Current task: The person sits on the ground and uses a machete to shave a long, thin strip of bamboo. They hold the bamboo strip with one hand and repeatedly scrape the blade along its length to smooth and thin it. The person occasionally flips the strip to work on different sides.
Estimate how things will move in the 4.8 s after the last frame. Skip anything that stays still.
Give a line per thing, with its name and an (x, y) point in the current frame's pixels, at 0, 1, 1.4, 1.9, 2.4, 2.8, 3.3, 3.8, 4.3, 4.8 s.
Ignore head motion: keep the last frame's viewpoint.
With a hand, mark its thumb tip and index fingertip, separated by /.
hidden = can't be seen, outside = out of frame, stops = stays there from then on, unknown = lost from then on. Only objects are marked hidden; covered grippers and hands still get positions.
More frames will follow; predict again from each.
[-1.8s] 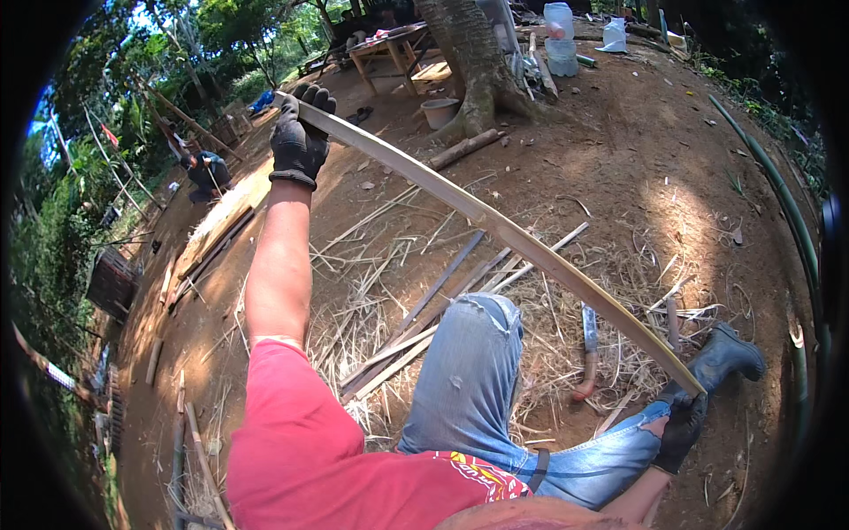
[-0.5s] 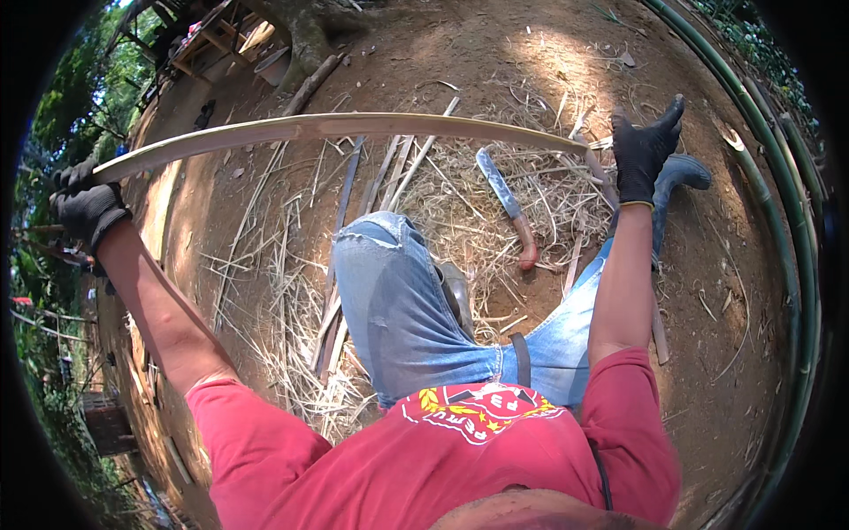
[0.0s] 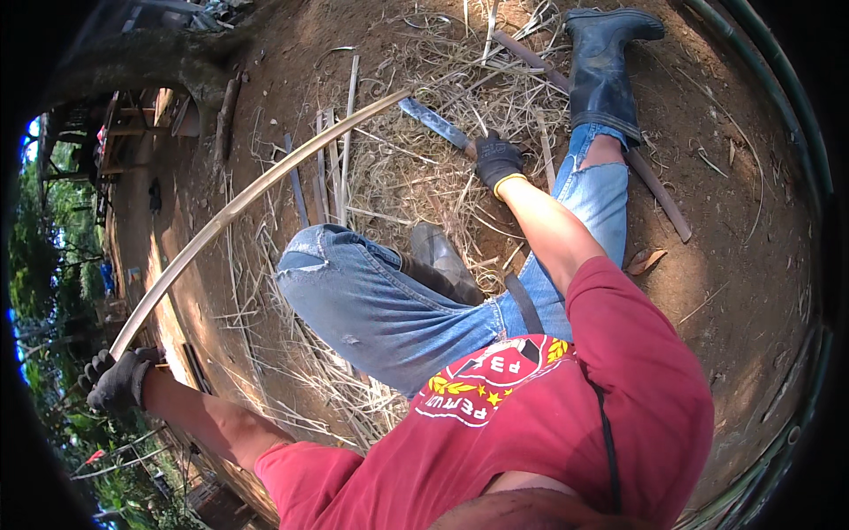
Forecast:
long thin bamboo strip: (239, 203) (249, 200) (261, 225) (272, 219) (265, 235) (281, 231) (293, 229) (291, 241) (272, 249) (295, 238)
machete with wooden handle: (460, 140) (525, 77) (486, 136) (482, 154) (455, 145) (462, 137) (466, 129) (455, 132) (453, 129) (449, 137)
left hand: (88, 386)/(88, 368) (40, 339)/(52, 328) (72, 357)/(82, 360) (102, 329)/(105, 318) (103, 362)/(111, 338) (110, 345)/(124, 340) (124, 334)/(137, 335) (131, 340)/(141, 344) (133, 328)/(143, 330) (138, 338)/(149, 338)
right hand: (478, 155)/(482, 144) (513, 74)/(526, 70) (482, 132)/(486, 147) (470, 157)/(480, 171) (452, 142)/(463, 166) (453, 136)/(465, 157) (451, 135)/(464, 157) (451, 136)/(464, 157) (454, 136)/(466, 159) (443, 140)/(455, 164)

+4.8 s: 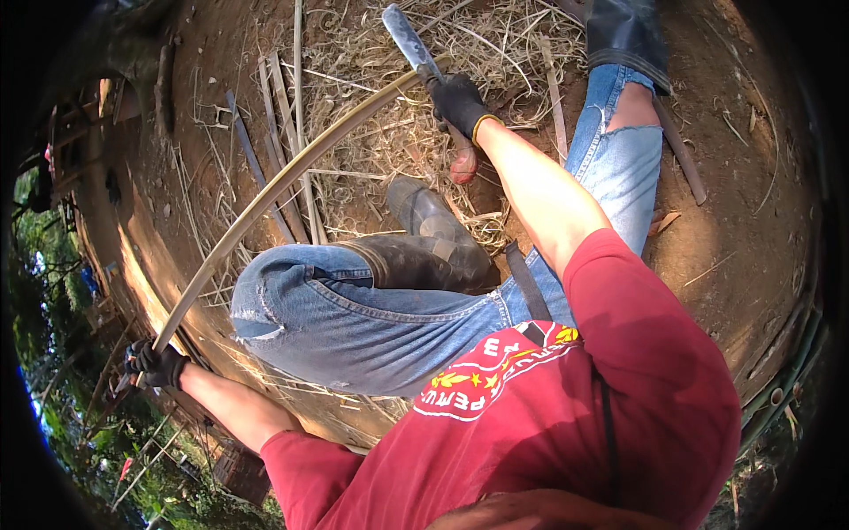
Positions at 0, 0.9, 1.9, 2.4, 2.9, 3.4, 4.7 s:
machete with wooden handle: (430, 74) (419, 83) (426, 76) (359, 121) (351, 125) (317, 160) (362, 125)
left hand: (127, 370)/(136, 367) (127, 380)/(134, 375) (130, 379)/(140, 373) (129, 387)/(136, 378) (120, 395)/(128, 384) (115, 385)/(124, 383) (117, 374)/(131, 376)
right hand: (419, 74)/(435, 101) (413, 77)/(434, 100) (401, 81)/(422, 110) (363, 120)/(389, 128) (343, 127)/(367, 139) (320, 160)/(353, 156) (368, 120)/(397, 130)

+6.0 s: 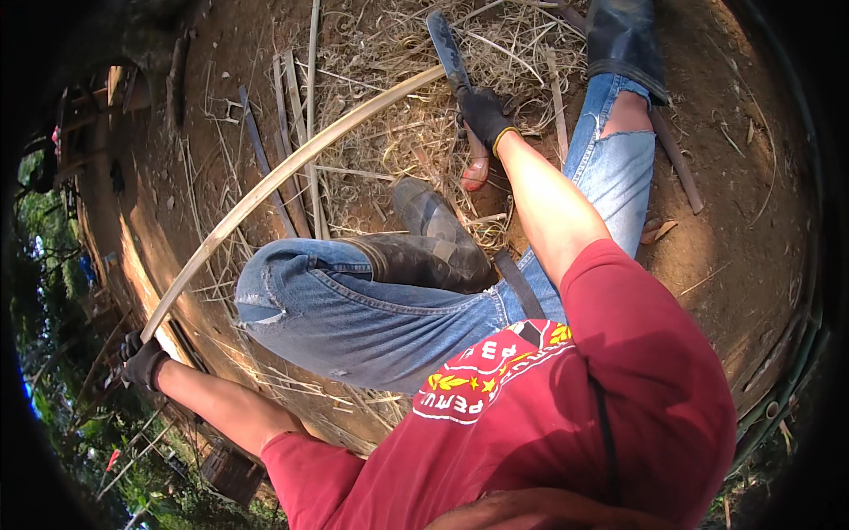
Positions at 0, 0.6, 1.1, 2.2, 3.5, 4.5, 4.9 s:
long thin bamboo strip: (257, 193) (258, 187) (264, 190) (241, 182) (202, 201) (189, 222) (190, 209)
machete with wooden handle: (460, 86) (439, 89) (361, 128) (329, 126) (401, 85) (448, 83) (430, 87)
left hand: (134, 375)/(132, 372) (141, 326)/(135, 329) (124, 336)/(125, 332) (126, 331)/(120, 332) (59, 394)/(61, 389) unknown
right hand: (450, 84)/(457, 108) (428, 86)/(444, 110) (372, 120)/(394, 131) (319, 130)/(346, 144) (394, 85)/(409, 115) (443, 73)/(445, 107) (426, 90)/(430, 121)

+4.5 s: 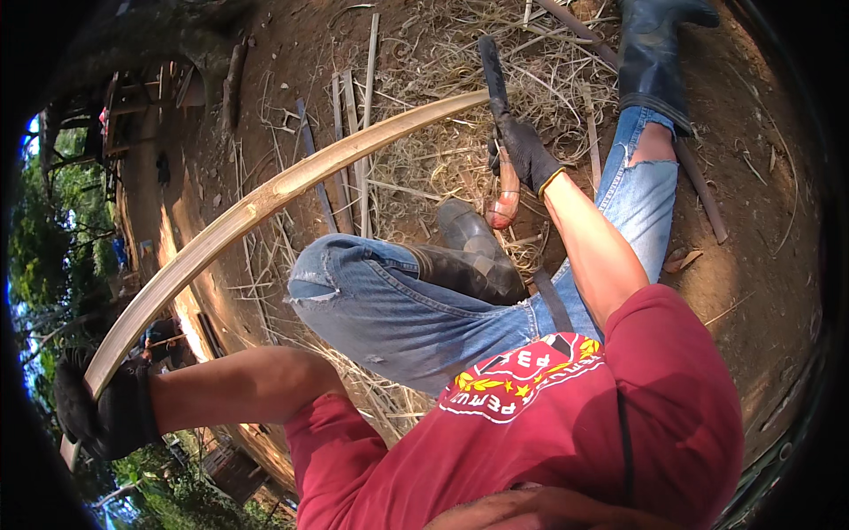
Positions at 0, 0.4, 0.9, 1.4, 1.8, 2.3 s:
long thin bamboo strip: (252, 208) (252, 198) (253, 197) (269, 200) (280, 186) (290, 186)
machete with wooden handle: (500, 111) (485, 114) (365, 146) (513, 111) (438, 119) (485, 105)
left hand: (62, 376)/(62, 376) (55, 393)/(56, 384) (57, 389)/(56, 378) (65, 385)/(64, 374) (66, 372)/(66, 359) (87, 348)/(88, 335)
right hand: (496, 102)/(496, 134) (481, 116)/(483, 146) (373, 156)/(396, 183) (510, 101)/(506, 130) (433, 119)/(447, 152) (484, 103)/(486, 126)

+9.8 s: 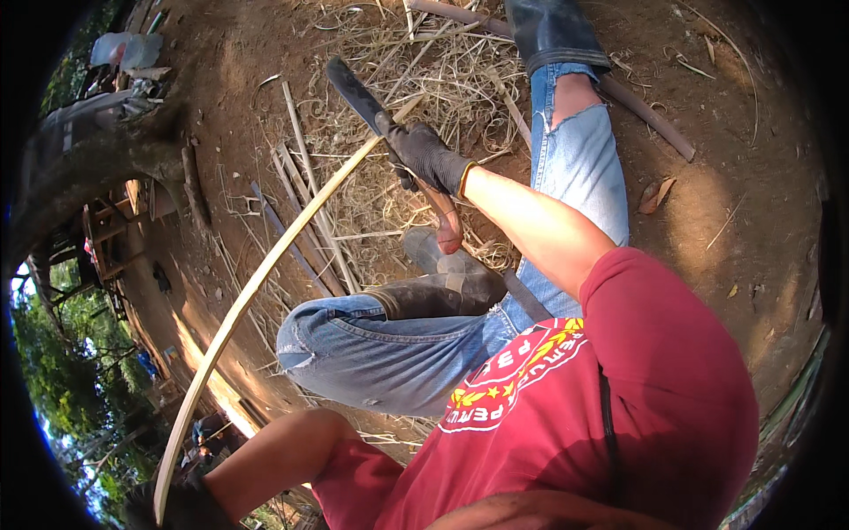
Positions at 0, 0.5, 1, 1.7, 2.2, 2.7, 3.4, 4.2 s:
long thin bamboo strip: (257, 277) (247, 306) (203, 385) (211, 391) (211, 379) (159, 225) (206, 265) (223, 318)
machete with wooden handle: (385, 126) (349, 171) (294, 217) (310, 205) (244, 355) (460, 191) (274, 290) (277, 311)
right hand: (386, 114)/(403, 150) (350, 160)/(378, 186) (303, 222)/(334, 253) (300, 215)/(341, 247) (242, 346)/(308, 343) (454, 196)/(463, 187) (300, 297)/(278, 265) (304, 323)/(268, 285)

